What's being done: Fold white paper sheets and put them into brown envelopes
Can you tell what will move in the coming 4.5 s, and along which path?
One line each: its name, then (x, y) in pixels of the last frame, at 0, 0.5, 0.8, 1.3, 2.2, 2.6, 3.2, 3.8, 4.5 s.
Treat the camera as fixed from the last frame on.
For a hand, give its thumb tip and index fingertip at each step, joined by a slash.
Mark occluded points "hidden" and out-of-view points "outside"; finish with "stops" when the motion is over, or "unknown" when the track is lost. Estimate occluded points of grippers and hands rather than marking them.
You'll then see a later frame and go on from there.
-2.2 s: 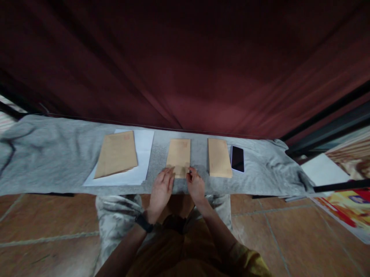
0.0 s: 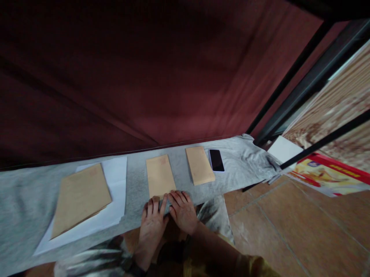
left hand: (161, 213)/(166, 197) (161, 215)/(166, 196) (162, 215)/(167, 196) (164, 215)/(167, 196) (164, 216)/(165, 199) (165, 215)/(162, 200) (162, 216)/(164, 199) (167, 211)/(173, 194) (170, 214)/(173, 195)
right hand: (169, 209)/(167, 195) (169, 209)/(167, 195) (169, 209)/(168, 195) (170, 209)/(167, 196) (168, 208)/(165, 197) (173, 207)/(171, 195) (167, 210)/(165, 198) (173, 204)/(171, 195) (175, 206)/(175, 194)

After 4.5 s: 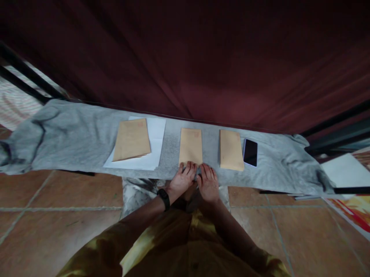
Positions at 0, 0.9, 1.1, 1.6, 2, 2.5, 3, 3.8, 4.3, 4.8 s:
brown envelope: (191, 147) (191, 147) (191, 147) (192, 145) (193, 137) (183, 142) (188, 151) (188, 150) (188, 150) (190, 153)
left hand: (191, 180)/(198, 166) (187, 179)/(185, 165) (187, 179)/(183, 164) (190, 177)/(182, 165) (189, 162)/(186, 156) (186, 165)/(183, 160) (185, 170)/(182, 165) (185, 171)/(184, 165) (186, 172)/(185, 163) (186, 166)/(185, 160)
right hand: (198, 176)/(200, 166) (191, 177)/(191, 165) (197, 175)/(197, 164) (200, 164)/(201, 162) (195, 163)/(194, 163) (194, 171)/(194, 162) (198, 167)/(199, 163) (201, 165)/(200, 166) (203, 167)/(201, 169) (206, 169)/(204, 170)

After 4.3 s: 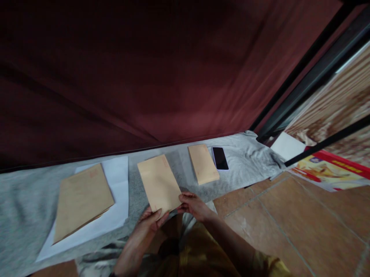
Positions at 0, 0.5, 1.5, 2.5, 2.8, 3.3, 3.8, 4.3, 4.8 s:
brown envelope: (160, 184) (163, 186) (163, 200) (170, 181) (168, 177) (171, 175) stops
left hand: (163, 210)/(161, 199) (162, 203)/(161, 195) (140, 193)/(143, 190) (174, 212)/(178, 197) (170, 207)/(180, 192) (174, 207)/(183, 196) (174, 211)/(181, 201) (170, 214)/(178, 198) (163, 218)/(170, 201)
right hand: (179, 196)/(180, 198) (183, 198)/(183, 198) (185, 206)/(184, 207) (186, 192)/(185, 193) (180, 190)/(182, 190) (184, 192)/(183, 189) (186, 194)/(183, 183) (185, 209)/(180, 197) (191, 203)/(187, 193)

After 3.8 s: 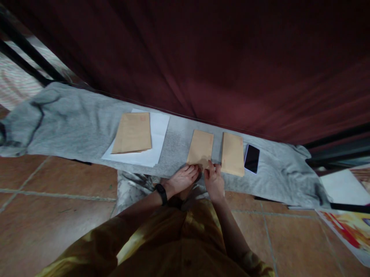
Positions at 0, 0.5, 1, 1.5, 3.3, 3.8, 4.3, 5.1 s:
brown envelope: (200, 150) (200, 150) (201, 150) (201, 148) (215, 147) (231, 146) (238, 145) (234, 150)
left hand: (191, 177)/(200, 174) (188, 179)/(198, 170) (181, 178)/(190, 169) (182, 178)/(190, 169) unknown
right hand: (207, 170)/(208, 161) (201, 182)/(201, 170) (208, 180)/(208, 170) (210, 171)/(208, 168) (224, 168)/(218, 173) (238, 164)/(232, 172) unknown

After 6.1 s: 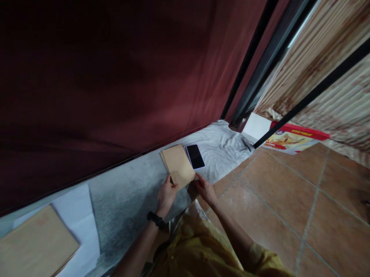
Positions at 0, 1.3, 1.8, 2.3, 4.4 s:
left hand: (178, 185)/(172, 175) (176, 174)/(174, 167) (163, 158)/(162, 153) (166, 152)/(168, 150) unknown
right hand: (197, 183)/(195, 175) (180, 164)/(180, 167) (195, 189)/(189, 189) (185, 194)/(181, 195) (200, 183)/(198, 174)

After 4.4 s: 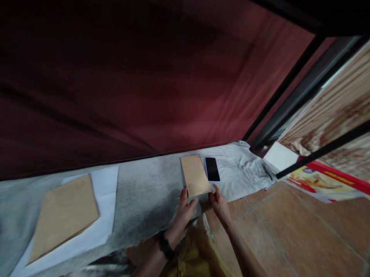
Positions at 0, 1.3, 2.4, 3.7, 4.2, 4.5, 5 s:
white paper sheet: (103, 209) hidden (97, 209) (148, 201) (148, 202) (143, 193) (137, 183)
stack of brown envelopes: (65, 215) (59, 214) (64, 212) (49, 219) stops

